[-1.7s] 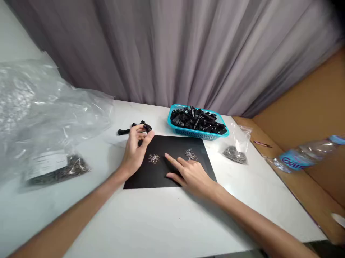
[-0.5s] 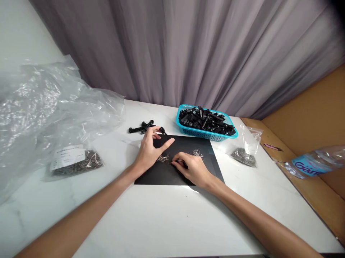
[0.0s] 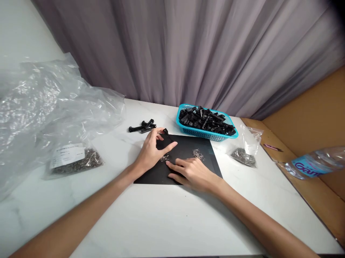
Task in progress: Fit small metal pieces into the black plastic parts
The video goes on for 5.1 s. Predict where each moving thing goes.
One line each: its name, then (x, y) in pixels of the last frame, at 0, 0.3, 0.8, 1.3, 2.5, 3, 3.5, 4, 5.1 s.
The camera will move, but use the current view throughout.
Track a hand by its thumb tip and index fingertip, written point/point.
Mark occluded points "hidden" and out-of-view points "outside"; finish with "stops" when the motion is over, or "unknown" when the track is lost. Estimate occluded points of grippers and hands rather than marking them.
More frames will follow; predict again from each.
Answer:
black plastic part: (167, 135) (168, 135) (168, 137) (169, 141) (181, 152) (181, 151) (182, 152) (182, 153) (181, 158)
left hand: (174, 144)/(165, 130) (175, 145)/(166, 131) (176, 146)/(167, 132) (176, 148)/(168, 134) (183, 162)/(183, 143) (184, 161)/(182, 141) (182, 161)/(184, 141) (180, 159)/(186, 143) (179, 165)/(189, 149)
right hand: (170, 175)/(167, 165) (180, 159)/(177, 160) (179, 162)/(176, 164) (181, 175)/(176, 167) (189, 158)/(189, 154) (190, 157)/(189, 152) (190, 159)/(188, 160) (188, 163)/(185, 165) (183, 168)/(185, 169)

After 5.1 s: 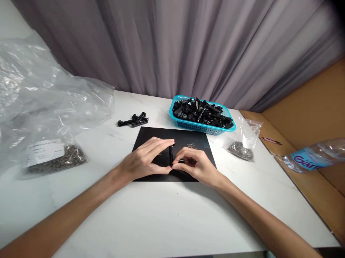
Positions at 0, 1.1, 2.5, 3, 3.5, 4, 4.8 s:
black plastic part: (171, 155) (170, 146) (169, 149) (168, 147) (169, 146) (169, 143) (226, 119)
left hand: (170, 162)/(179, 144) (174, 157)/(172, 134) (172, 158)/(170, 138) (173, 158)/(169, 139) (169, 154)/(169, 136) (170, 156)/(167, 135) (140, 127)/(137, 118)
right hand: (172, 166)/(175, 167) (197, 137)/(192, 146) (193, 143)/(188, 151) (193, 140)/(188, 152) (172, 154)/(173, 151) (172, 156)/(172, 157) (229, 121)/(225, 120)

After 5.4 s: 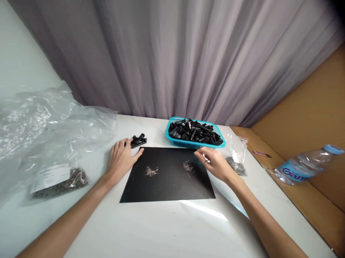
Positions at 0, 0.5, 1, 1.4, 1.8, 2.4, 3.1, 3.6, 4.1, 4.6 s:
black plastic part: hidden (132, 150) (132, 148) (149, 149) (164, 168) (169, 169) (169, 170) (169, 174) (170, 177) (171, 178)
small flat metal tool: hidden hidden hidden (206, 168) (202, 167) (198, 166) (199, 164) (201, 165) hidden hidden
left hand: (140, 149)/(133, 139) (135, 148)/(138, 146) (138, 145)/(137, 145) (154, 150)/(152, 138) (169, 163)/(169, 159) (167, 158)/(170, 158) (168, 162)/(175, 167) (176, 181)/(174, 175) (179, 190)/(177, 170) (179, 193)/(179, 169)
right hand: (196, 154)/(195, 158) (201, 181)/(195, 170) (198, 184)/(192, 174) (199, 167)/(195, 170) (197, 166)/(191, 167) (188, 168)/(189, 169) (188, 168)/(188, 167) (190, 167)/(188, 167) (191, 167)/(186, 170) (194, 167)/(186, 168)

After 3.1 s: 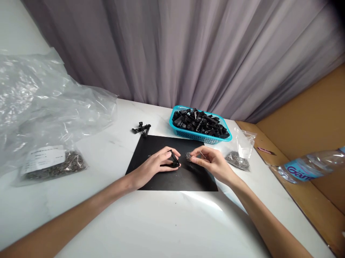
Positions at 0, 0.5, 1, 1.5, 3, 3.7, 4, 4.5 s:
black plastic part: (175, 159) (176, 164) (175, 167) (176, 168) (179, 170) (179, 170) (180, 171) (180, 173)
left hand: (172, 151)/(178, 157) (179, 172)/(177, 165) (182, 180)/(179, 160) (181, 184)/(181, 160) (183, 186)/(181, 159) (183, 184)/(179, 161) stops
right hand: (192, 159)/(191, 157) (194, 158)/(191, 158) (195, 158)/(189, 161) (198, 159)/(188, 158) (191, 161)/(189, 161) (183, 160)/(181, 161) (185, 160)/(181, 162) (187, 164)/(180, 165)

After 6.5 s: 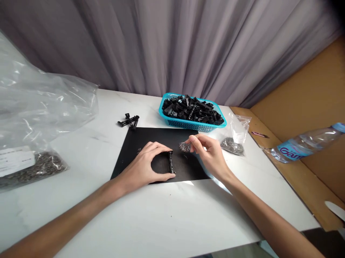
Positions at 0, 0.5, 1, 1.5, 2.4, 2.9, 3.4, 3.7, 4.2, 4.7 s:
black plastic part: (171, 162) (171, 162) (171, 162) (144, 128) (132, 127) (137, 127) (152, 140) (158, 146) (162, 149) (163, 151)
left hand: (175, 174)/(173, 153) (175, 174)/(173, 153) (175, 175)/(173, 153) (151, 133)/(146, 126) (141, 128)/(134, 124) (146, 131)/(136, 123) (158, 150)/(150, 130) (160, 156)/(160, 135) (163, 158)/(164, 136) (162, 159)/(167, 140)
right hand: (191, 137)/(186, 146) (187, 141)/(181, 147) (184, 143)/(178, 149) (185, 143)/(181, 152) (154, 157)/(145, 151) (159, 155)/(152, 145) (172, 147)/(169, 149) (170, 152)/(172, 153) (175, 155)/(171, 152) (169, 158)/(168, 161)

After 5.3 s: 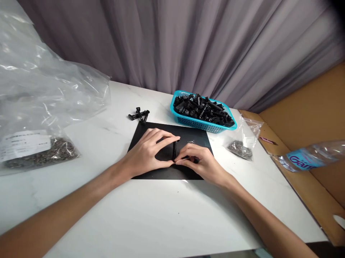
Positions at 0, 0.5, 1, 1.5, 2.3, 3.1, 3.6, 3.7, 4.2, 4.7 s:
black plastic part: (175, 150) (175, 153) (171, 145) (171, 144) (168, 147) (176, 141) (228, 109) (223, 115) hidden hidden
left hand: (172, 156)/(181, 140) (173, 157)/(184, 145) (172, 153)/(176, 133) (171, 154)/(173, 134) (171, 155)/(170, 137) (174, 156)/(176, 130) (133, 122)/(139, 116) (133, 122)/(138, 117) (140, 124)/(139, 121) (141, 124)/(142, 122)
right hand: (177, 161)/(176, 164) (174, 162)/(177, 163) (195, 143)/(186, 147) (190, 147)/(183, 152) (188, 151)/(180, 156) (179, 148)/(179, 147) (232, 112)/(228, 111) (227, 114)/(224, 112) (198, 152)/(192, 147) (195, 159)/(188, 153)

